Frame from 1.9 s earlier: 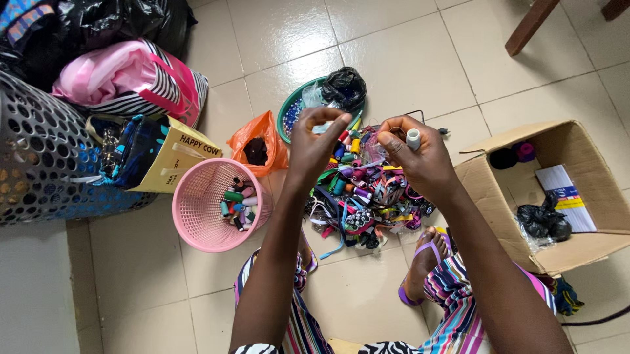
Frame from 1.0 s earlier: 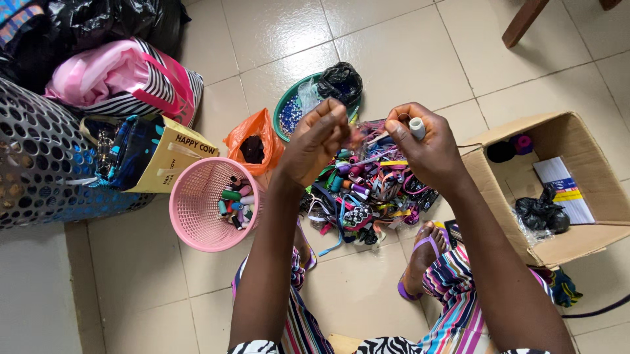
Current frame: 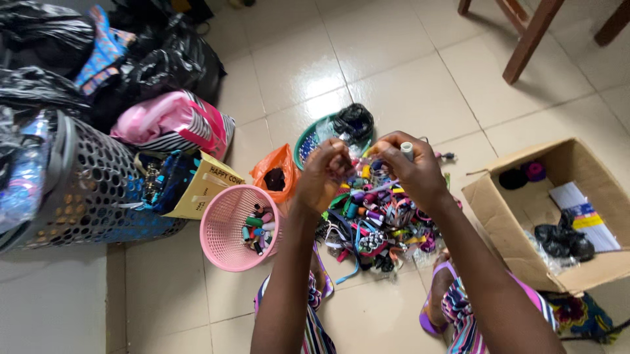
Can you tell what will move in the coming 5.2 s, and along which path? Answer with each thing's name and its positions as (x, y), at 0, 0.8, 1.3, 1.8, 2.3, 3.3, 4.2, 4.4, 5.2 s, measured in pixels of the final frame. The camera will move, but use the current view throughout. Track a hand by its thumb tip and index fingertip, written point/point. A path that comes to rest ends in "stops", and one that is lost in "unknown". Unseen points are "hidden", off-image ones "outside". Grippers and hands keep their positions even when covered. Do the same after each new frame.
light grey thread spool: (407, 151) (400, 156) (396, 156) (392, 161) (404, 153) (399, 156) (398, 150) (406, 144) (387, 157)
tangle of pink thread: (359, 163) (367, 161) (365, 158) (363, 160) (367, 154) (368, 154) (368, 158) (366, 154) (361, 160)
left hand: (337, 144)/(339, 151) (361, 157)/(363, 156) (355, 151)/(358, 152) (360, 157)/(360, 157) (345, 151)/(345, 157) (363, 153)/(365, 153) (363, 151)/(365, 154) (348, 146)/(357, 148) (358, 154)/(359, 156)
right hand: (382, 147)/(376, 153) (373, 156)/(371, 156) (371, 153)/(372, 153) (373, 152)/(376, 151) (384, 145)/(385, 148) (373, 150)/(375, 150) (376, 146)/(373, 151) (382, 140)/(378, 145) (367, 154)/(366, 157)

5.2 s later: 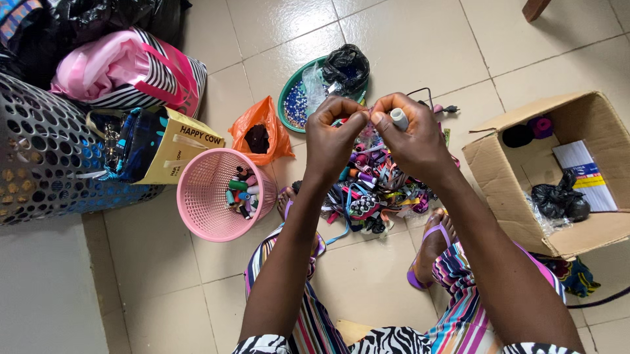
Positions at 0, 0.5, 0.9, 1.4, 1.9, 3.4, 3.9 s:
light grey thread spool: (399, 119) (416, 108) (408, 113) (419, 106) (423, 104) (500, 82) (454, 120)
tangle of pink thread: (367, 123) (371, 118) (371, 126) (373, 112) (377, 115) (313, 104) (280, 96)
left hand: (363, 115)/(364, 117) (354, 109)/(359, 112) (349, 106)/(355, 109) (342, 97)/(335, 102) (365, 109)/(365, 111) (296, 83)/(307, 89) (256, 80)/(261, 82)
right hand: (375, 116)/(374, 119) (385, 105)/(383, 110) (376, 110)/(373, 115) (385, 102)/(379, 112) (392, 98)/(388, 110) (477, 60)/(454, 67) (425, 126)/(433, 118)

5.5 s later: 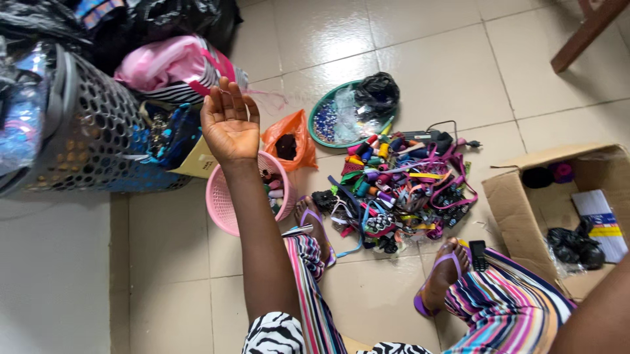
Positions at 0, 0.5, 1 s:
left hand: (205, 99)/(211, 91) (152, 119)/(152, 109) (398, 172)/(387, 164)

